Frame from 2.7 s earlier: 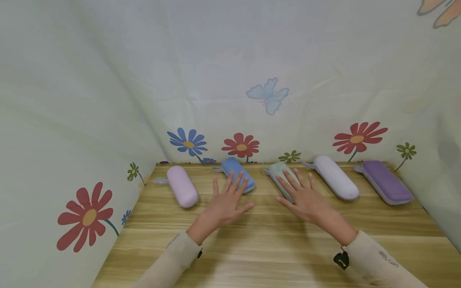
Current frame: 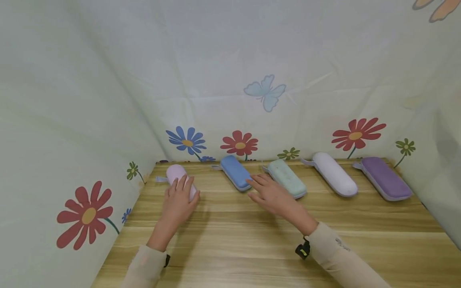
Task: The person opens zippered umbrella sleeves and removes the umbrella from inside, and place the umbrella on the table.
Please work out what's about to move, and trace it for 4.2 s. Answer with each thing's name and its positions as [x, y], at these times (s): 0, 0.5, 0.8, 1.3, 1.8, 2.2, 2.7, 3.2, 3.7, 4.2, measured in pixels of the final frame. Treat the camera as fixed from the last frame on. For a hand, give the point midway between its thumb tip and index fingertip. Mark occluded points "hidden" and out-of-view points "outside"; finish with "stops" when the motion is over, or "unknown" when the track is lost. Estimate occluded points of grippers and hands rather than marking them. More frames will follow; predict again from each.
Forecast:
pink zippered umbrella case: [181, 185] [181, 185] [181, 185] [182, 185] [182, 185] [181, 184] [182, 185] [181, 186] [182, 191] [186, 200]
left hand: [193, 183] [187, 179] [182, 177] [172, 179] [174, 182] [175, 181] [176, 182] [178, 184] [179, 188] [181, 197]
right hand: [242, 186] [235, 182] [230, 181] [222, 181] [217, 180] [216, 180] [213, 180] stops

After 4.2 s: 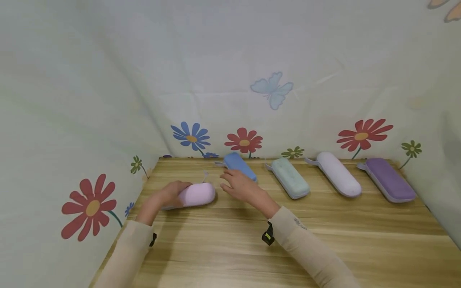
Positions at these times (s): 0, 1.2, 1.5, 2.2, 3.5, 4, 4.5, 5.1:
right hand: [216, 180] [216, 191] [214, 192] stops

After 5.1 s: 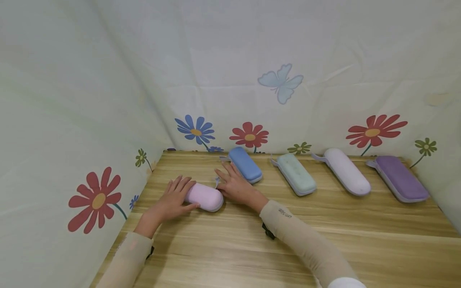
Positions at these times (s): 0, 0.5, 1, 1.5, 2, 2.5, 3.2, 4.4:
right hand: [215, 189] [217, 189] [220, 188] [222, 187] [225, 189] [224, 189] [221, 190] [220, 184]

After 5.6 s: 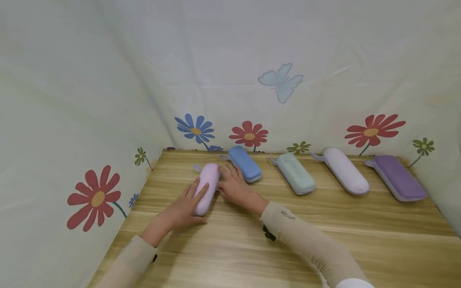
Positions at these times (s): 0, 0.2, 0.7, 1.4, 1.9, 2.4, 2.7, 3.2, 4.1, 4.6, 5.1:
right hand: [216, 187] [215, 188] [215, 188] [214, 186] [214, 186] [216, 185] [217, 186] [217, 187] [221, 193] [226, 189] [226, 187]

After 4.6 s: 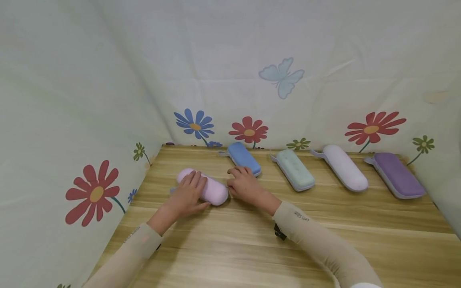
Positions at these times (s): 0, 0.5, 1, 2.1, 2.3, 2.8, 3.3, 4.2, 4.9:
pink zippered umbrella case: [203, 186] [199, 186] [200, 185] [201, 181] [200, 181] [202, 179] [202, 178] [205, 176] [205, 175]
left hand: [204, 190] [201, 188] [195, 182] [197, 178] [196, 178] [193, 184] [192, 183] [195, 181] [195, 181]
right hand: [225, 185] [225, 183] [225, 179] [223, 183] [222, 186] [221, 185] [217, 184] [204, 186] [198, 185]

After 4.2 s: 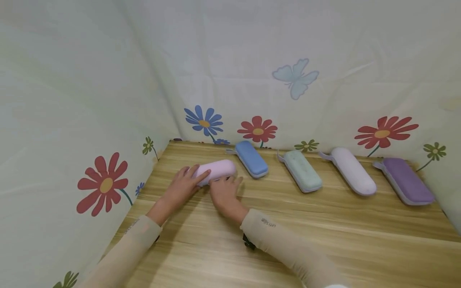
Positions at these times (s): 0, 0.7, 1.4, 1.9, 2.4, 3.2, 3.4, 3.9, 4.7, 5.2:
pink zippered umbrella case: [212, 174] [212, 172] [210, 174] [207, 181] [207, 180] [211, 165] [210, 163] [205, 164] [201, 166] [195, 166]
left hand: [202, 178] [202, 177] [198, 177] [198, 173] [207, 169] [217, 181] [214, 179] [207, 177] [190, 162] [175, 167]
right hand: [211, 183] [205, 182] [217, 175] [231, 172] [232, 172] [234, 174] [233, 175] [226, 179] [223, 179] [220, 181]

